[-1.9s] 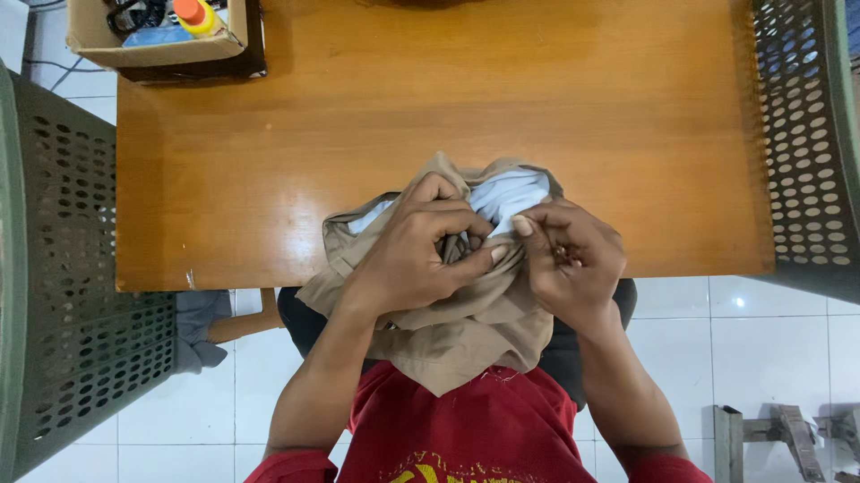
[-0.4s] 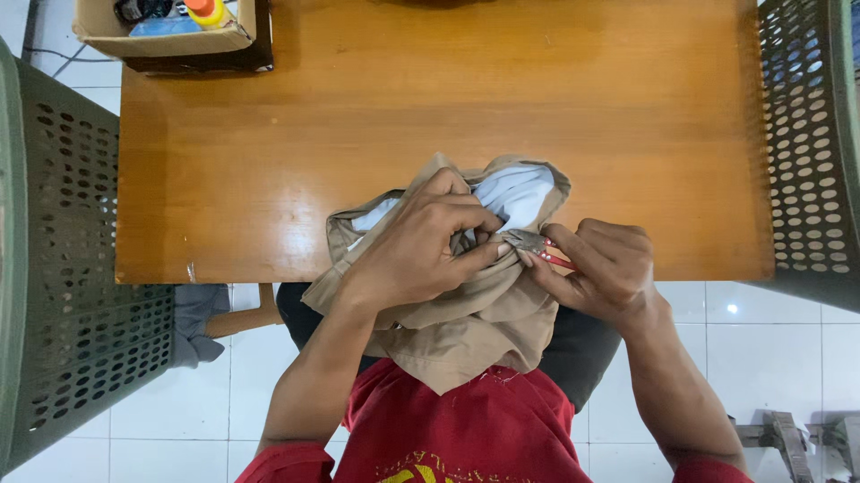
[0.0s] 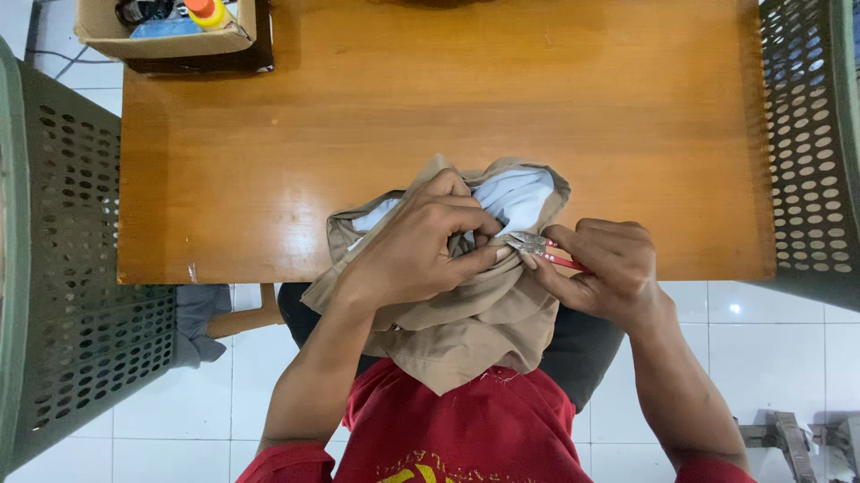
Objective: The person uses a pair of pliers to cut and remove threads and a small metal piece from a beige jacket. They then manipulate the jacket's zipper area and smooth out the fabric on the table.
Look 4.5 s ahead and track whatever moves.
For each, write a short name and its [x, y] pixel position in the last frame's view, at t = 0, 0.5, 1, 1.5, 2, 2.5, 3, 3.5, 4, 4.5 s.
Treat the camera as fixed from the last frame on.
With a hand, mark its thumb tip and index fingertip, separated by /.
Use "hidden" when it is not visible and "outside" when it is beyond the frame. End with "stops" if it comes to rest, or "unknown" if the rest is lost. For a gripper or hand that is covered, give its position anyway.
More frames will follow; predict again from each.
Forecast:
beige garment with pale blue lining: [450, 302] [450, 303] [452, 302] [450, 303] [450, 304] [456, 307] [454, 299] [451, 302] [447, 279] [439, 264]
red-handled thread snips: [544, 250] [546, 259] [542, 252] [539, 256] [542, 260] [554, 283] [585, 284] [614, 265] [560, 190] [513, 269]
left hand: [504, 250]/[493, 248] [504, 249]/[495, 254] [506, 251]/[497, 252] [500, 257]/[495, 258] [504, 257]/[498, 257] [514, 259]/[502, 255] [505, 250]/[494, 246] [505, 258]/[496, 243] [448, 204]/[425, 191] [440, 171]/[439, 183]
right hand: [528, 250]/[543, 241] [531, 257]/[543, 245] [531, 254]/[541, 242] [526, 255]/[535, 246] [526, 258]/[535, 249] [506, 281]/[520, 224] [544, 273]/[547, 275] [560, 250]/[570, 238] [527, 198]/[546, 171] [514, 261]/[512, 248]

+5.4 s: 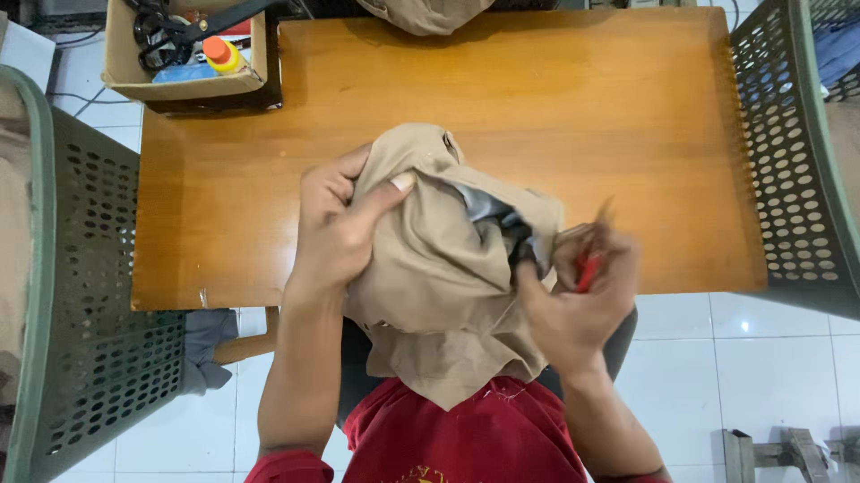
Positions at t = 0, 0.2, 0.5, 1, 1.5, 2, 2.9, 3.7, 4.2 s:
beige garment with pale blue lining: [443, 262] [455, 264] [441, 268] [429, 281] [432, 281] [459, 259] [462, 197] [384, 204] [411, 203]
red-handled thread snips: [593, 255] [663, 203] [591, 273] [533, 273] [588, 154] [700, 117] outside [605, 148] [833, 115]
left hand: [413, 178]/[419, 159] [424, 205]/[434, 161] [406, 205]/[421, 157] [370, 237]/[410, 168] [331, 245]/[374, 150] [335, 219]/[283, 172] [373, 307]/[355, 295] [342, 210]/[258, 134] [270, 232]/[283, 225]
right hand: [529, 252]/[583, 256] [593, 209]/[637, 214] [514, 295]/[561, 288] [460, 323]/[517, 300] [512, 223]/[580, 194] [551, 134]/[652, 165] outside [535, 155]/[582, 178] [741, 89]/[769, 140]

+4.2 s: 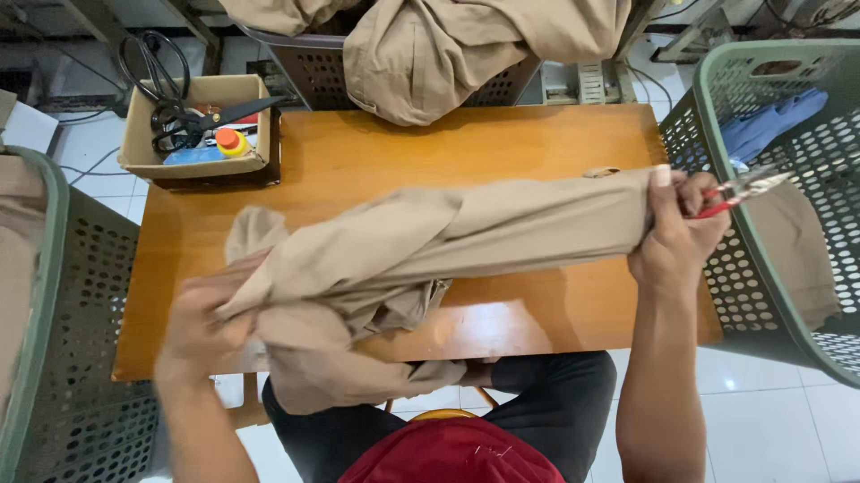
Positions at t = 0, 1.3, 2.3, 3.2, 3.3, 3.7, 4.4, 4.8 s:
beige garment with pale blue lining: [396, 268] [397, 327] [375, 336] [376, 337] [377, 338] [377, 340] stops
red-handled thread snips: [732, 193] [621, 229] [603, 299] [608, 287] [609, 290] [610, 306] [589, 333] [583, 341]
left hand: [265, 297]/[278, 291] [455, 256]/[453, 260] [479, 254]/[486, 241] [483, 268]/[487, 262] [478, 270]/[485, 264] [470, 263]/[483, 249] [468, 267]/[475, 255] [470, 269]/[475, 262]
right hand: [661, 172]/[690, 212] [539, 256]/[597, 264] [508, 265]/[562, 320] [509, 271]/[564, 309] [509, 273]/[566, 308] [505, 278]/[568, 322] [492, 304]/[546, 336] [470, 312]/[536, 349]

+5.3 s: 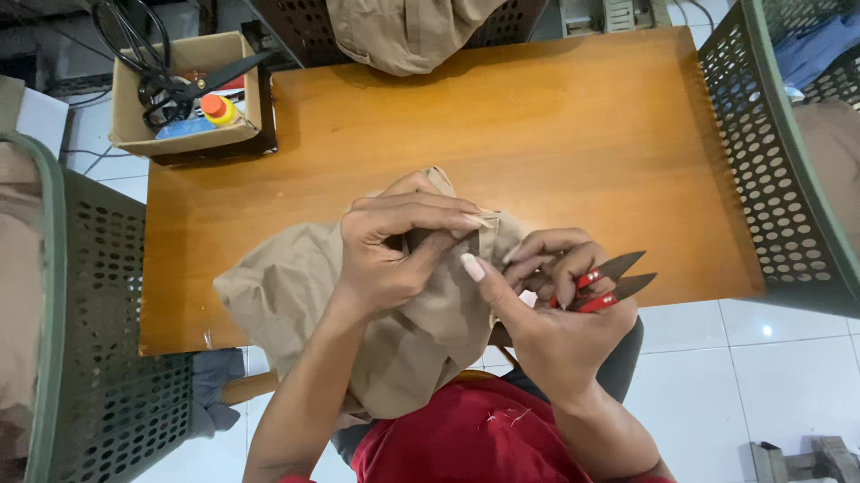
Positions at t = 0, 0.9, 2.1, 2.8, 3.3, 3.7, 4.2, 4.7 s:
red-handled thread snips: [602, 286] [531, 272] [544, 312] [503, 325] [477, 331] [475, 335] [481, 324] [544, 310]
left hand: [471, 225]/[472, 228] [484, 277]/[482, 261] [486, 253]/[485, 244] [488, 270]/[484, 243] [473, 265]/[479, 256] [469, 259]/[475, 265] [481, 259]/[477, 256] [478, 260]/[474, 252]
right hand: [473, 259]/[554, 309] [551, 281]/[501, 256] [492, 279]/[508, 279] [512, 295]/[497, 279] [469, 295]/[475, 292] [471, 292]/[475, 281] [480, 271]/[473, 281] [493, 274]/[492, 264]

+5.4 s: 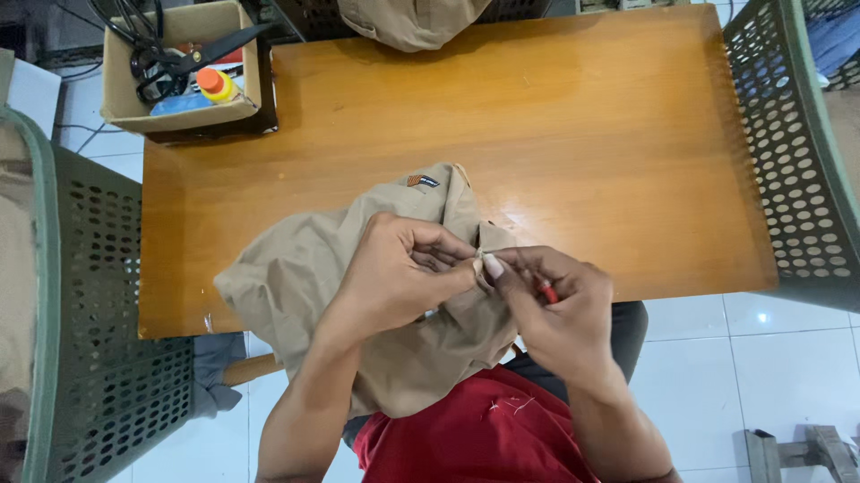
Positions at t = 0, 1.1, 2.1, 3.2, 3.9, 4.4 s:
beige garment with pale blue lining: [363, 295] [351, 282] stops
red-handled thread snips: [544, 287] [527, 289] [533, 299] [545, 302] [602, 308] [626, 307]
left hand: [481, 269]/[479, 262] [493, 281]/[493, 284] [500, 289]/[500, 289] [492, 281]/[493, 284] [498, 276]/[498, 273] [486, 270]/[491, 267]
right hand: [491, 264]/[485, 258] [543, 309]/[546, 277] [547, 318]/[547, 285] [559, 323]/[555, 286] [527, 293]/[530, 288] [560, 300]/[559, 284]

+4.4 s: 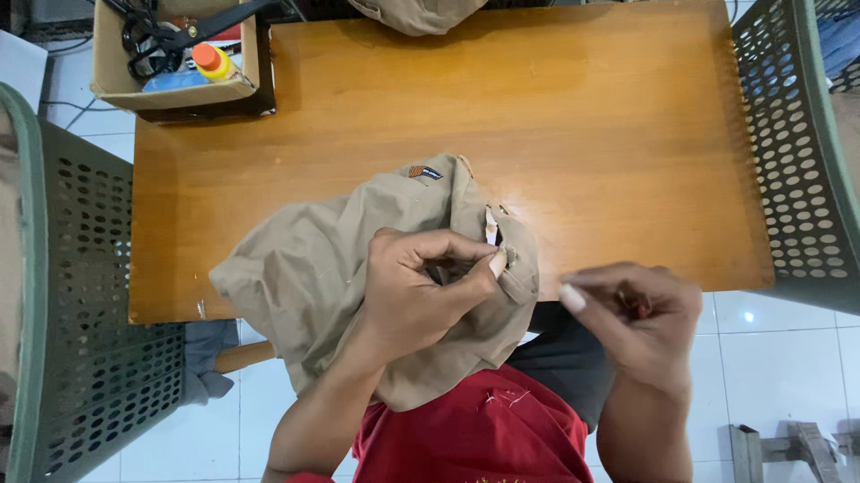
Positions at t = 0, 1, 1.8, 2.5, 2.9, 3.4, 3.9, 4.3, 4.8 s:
red-handled thread snips: [632, 302] [577, 290] [585, 303] [561, 304] [559, 303] [556, 302] [559, 302] [573, 312] [565, 315]
left hand: [493, 261]/[498, 258] [510, 296]/[519, 263] [508, 282]/[514, 267] [518, 301]/[513, 297] [516, 300]/[512, 300] [517, 301]/[511, 301] [518, 302]/[516, 299] [513, 299]/[515, 295] [516, 310]/[519, 297]
right hand: [565, 294]/[565, 277] [527, 264]/[522, 264] [523, 267]/[526, 266] [556, 309]/[550, 269] [550, 309]/[542, 270] [551, 306]/[547, 275] [554, 304]/[545, 280] [562, 314]/[559, 281] [560, 317]/[553, 279]

